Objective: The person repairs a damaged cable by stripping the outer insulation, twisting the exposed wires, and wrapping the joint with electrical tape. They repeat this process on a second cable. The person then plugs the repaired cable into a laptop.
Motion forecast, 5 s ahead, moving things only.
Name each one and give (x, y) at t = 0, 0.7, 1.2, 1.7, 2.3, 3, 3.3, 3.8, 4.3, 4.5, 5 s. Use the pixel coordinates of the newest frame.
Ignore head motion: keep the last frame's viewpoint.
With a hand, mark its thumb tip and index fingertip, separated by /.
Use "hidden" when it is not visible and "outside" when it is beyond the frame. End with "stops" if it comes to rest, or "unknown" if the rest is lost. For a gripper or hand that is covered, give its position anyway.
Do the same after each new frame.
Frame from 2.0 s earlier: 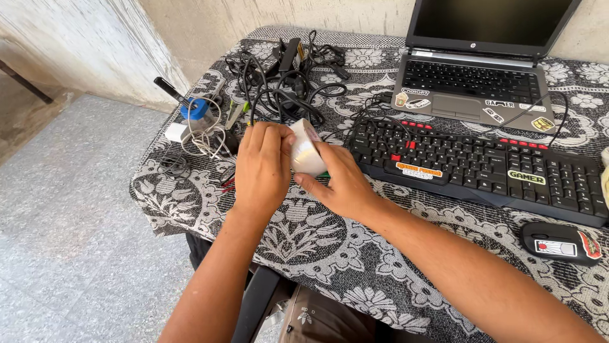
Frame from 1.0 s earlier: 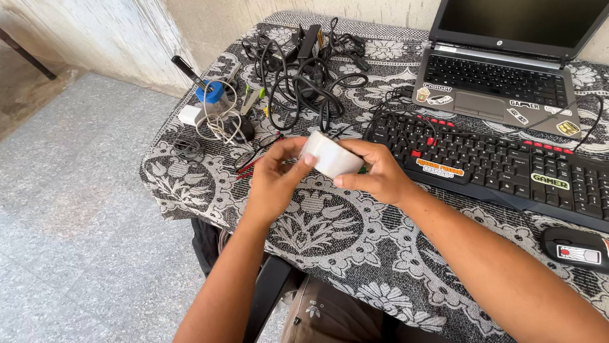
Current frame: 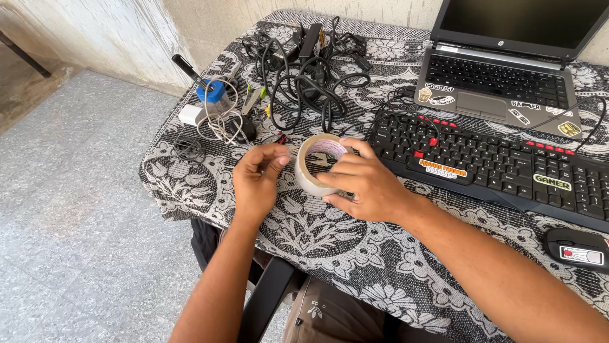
roll of clear tape: (322, 165) (339, 140) (326, 148) (310, 146) (304, 152) (282, 140) (286, 139) (303, 137) (300, 131) (301, 132) (296, 129)
green-handled snips: (342, 167) (342, 167) (342, 167) (342, 167) (342, 167) (336, 162) (335, 151) (330, 170) (321, 167) (317, 179) (316, 175)
left hand: (286, 157)/(286, 152) (269, 148)/(296, 154) (290, 155)/(299, 160) (277, 159)/(285, 154) (281, 165)/(283, 168) (267, 154)/(268, 155) (269, 153)/(270, 154) (280, 157)/(282, 152) stops
right hand: (326, 200)/(320, 181) (343, 165)/(330, 162) (343, 174)/(323, 170) (328, 173)/(331, 131) (332, 169)/(326, 132) (350, 169)/(352, 162) (354, 155)/(350, 133) (342, 176)/(328, 154) (322, 177)/(314, 187) (323, 166)/(313, 198) (318, 165)/(311, 193)

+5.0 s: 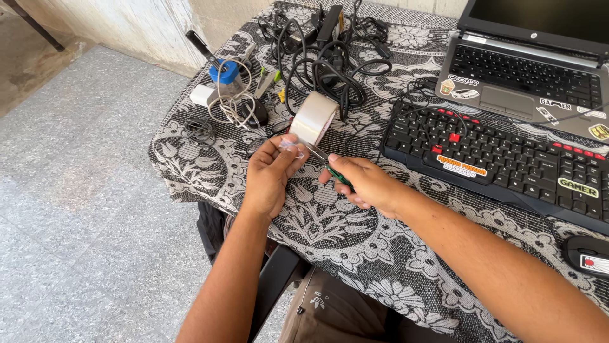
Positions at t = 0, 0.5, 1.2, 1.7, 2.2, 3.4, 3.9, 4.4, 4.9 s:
green-handled snips: (330, 167) (323, 163) (322, 160) (326, 163) (325, 162) (333, 148) (344, 163) (354, 177) (354, 177)
small piece of clear tape: hidden hidden hidden hidden (292, 146) (298, 145) (336, 120) (387, 82) (404, 77)
thin black cable: (544, 122) (544, 122) (544, 122) (544, 122) (544, 122) (544, 122) (544, 122) (453, 83) (471, 83)
left hand: (290, 145)/(294, 138) (289, 145)/(294, 138) (292, 147)/(297, 138) (293, 147)/(298, 138) (296, 151)/(296, 131) (298, 156)/(282, 122) (338, 144)/(326, 97) (392, 90)/(381, 67) (421, 116)/(401, 68)
right hand: (334, 157)/(324, 185) (322, 149)/(317, 176) (324, 150)/(321, 177) (325, 150)/(323, 176) (325, 151)/(326, 176) (327, 152)/(329, 158) (335, 170)/(334, 155) (431, 79)/(429, 71) (457, 79)/(451, 76)

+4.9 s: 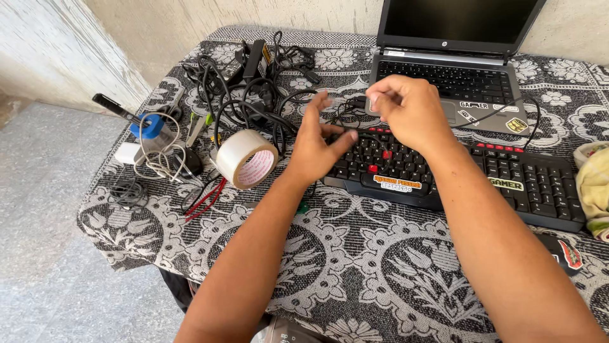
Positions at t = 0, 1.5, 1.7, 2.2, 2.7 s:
small piece of clear tape: (325, 102) (304, 86) (304, 84) (301, 85) (311, 87)
thin black cable: (385, 100) (367, 108) (361, 103) (448, 30) (475, 130)
left hand: (350, 136)/(321, 94) (316, 115)/(295, 86) (316, 115)/(293, 83) (316, 109)/(292, 84) (312, 115)/(284, 85)
right hand: (373, 98)/(368, 96) (362, 111)/(360, 100) (351, 120)/(349, 107) (466, 40)/(450, 38) (366, 102)/(382, 48)

